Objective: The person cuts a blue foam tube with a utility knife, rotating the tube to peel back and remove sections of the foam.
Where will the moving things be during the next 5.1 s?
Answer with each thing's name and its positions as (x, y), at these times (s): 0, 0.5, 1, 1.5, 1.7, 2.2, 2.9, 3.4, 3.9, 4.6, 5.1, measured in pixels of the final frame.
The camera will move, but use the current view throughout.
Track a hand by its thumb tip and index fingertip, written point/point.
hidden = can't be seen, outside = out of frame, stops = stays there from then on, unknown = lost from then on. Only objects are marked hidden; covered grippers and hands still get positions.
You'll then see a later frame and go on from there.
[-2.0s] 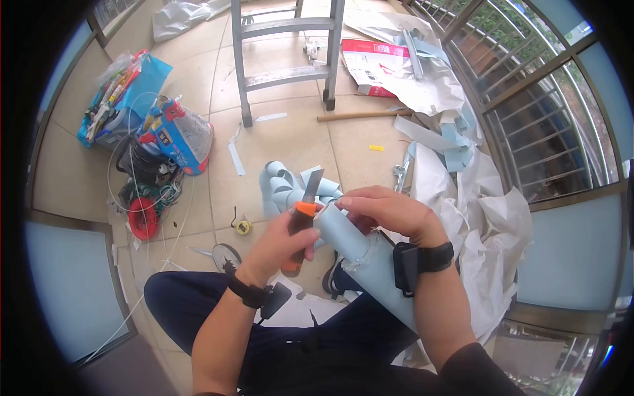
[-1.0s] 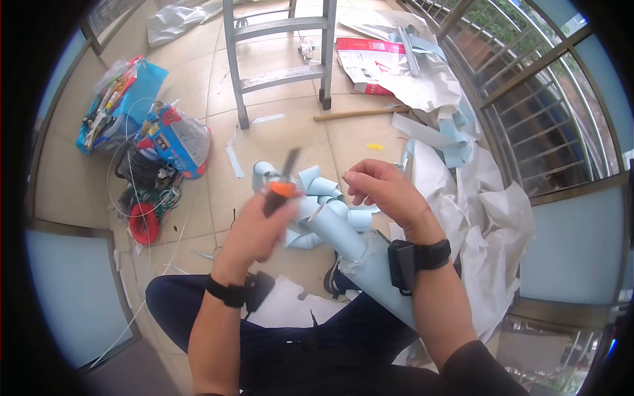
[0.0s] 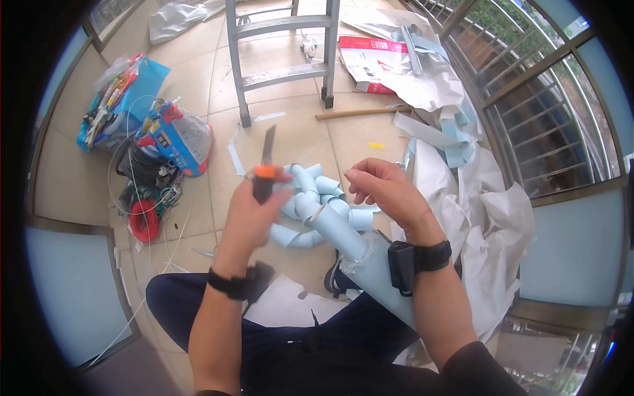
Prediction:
orange and black utility knife: (265, 174) (291, 173) (272, 202) (293, 217) (288, 211) (284, 251) (324, 287) (294, 290) (327, 281) (311, 280) (297, 300)
light blue foam tube: (367, 260) (368, 267) (369, 262) (368, 262) (371, 263) (369, 264) (354, 265) (369, 259) (370, 259) (370, 266) (372, 274)
curled light blue foam strip: (302, 200) (318, 211) (302, 199) (301, 192) (307, 194) (292, 206) stops
left hand: (287, 193)/(279, 170) (313, 217)/(313, 180) (283, 225)/(277, 214) (308, 250)/(305, 214) (304, 248)/(306, 212) (297, 264)/(288, 247) (320, 297)/(309, 291) (297, 296)/(287, 296) (327, 288)/(315, 283) (307, 289)/(302, 284) (291, 306)/(290, 296)
right hand: (348, 173)/(347, 180) (345, 175)/(344, 182) (350, 173)/(349, 180) (351, 174)/(350, 179) (351, 174)/(351, 179) (327, 212)/(321, 199) (307, 237)/(314, 220) (324, 226)/(332, 207) (326, 229)/(330, 211) (331, 240)/(332, 217) (337, 262)/(324, 214)

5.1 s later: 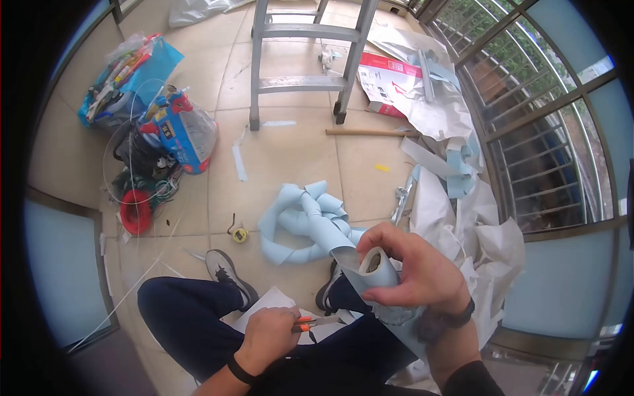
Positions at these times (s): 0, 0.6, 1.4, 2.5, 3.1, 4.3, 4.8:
orange and black utility knife: (304, 324) (316, 310) (342, 305) (329, 299) (339, 311) (308, 260) (317, 261)
light blue foam tube: (396, 310) (378, 286) (384, 297) (390, 303) (390, 303) (382, 304) (387, 311)
left hand: (297, 329)/(296, 320) (314, 314)/(312, 305) (334, 311)/(330, 303) (325, 306)/(320, 302) (327, 315)/(326, 306) (333, 282)/(327, 239) (347, 293)/(344, 254)
right hand: (367, 300)/(359, 252) (352, 266)/(343, 226) (353, 268)/(347, 235) (360, 277)/(351, 246) (353, 285)/(341, 244) (344, 266)/(336, 239) (355, 228)/(342, 225)

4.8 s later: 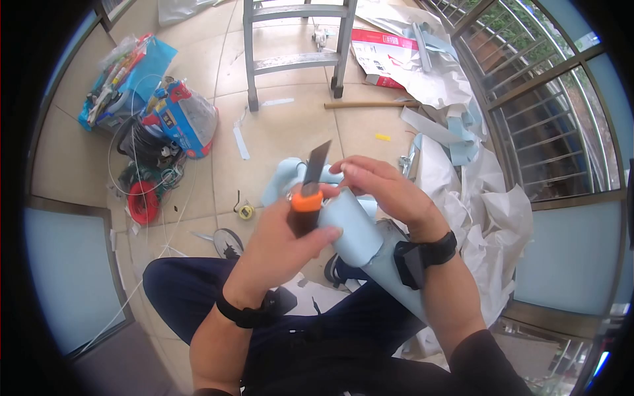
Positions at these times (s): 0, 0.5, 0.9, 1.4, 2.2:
orange and black utility knife: (306, 204) (324, 137) (273, 175) (257, 224) (335, 270)
curled light blue foam strip: (292, 182) (332, 206) (302, 193) stops
left hand: (336, 235)/(333, 198) (333, 165)/(329, 153) (283, 200)/(277, 191) (278, 234)/(273, 229) (341, 281)/(328, 261)
right hand: (343, 173)/(333, 175) (364, 146)/(356, 150) (340, 219)/(333, 194) (335, 225)/(323, 211) (347, 201)/(332, 197)

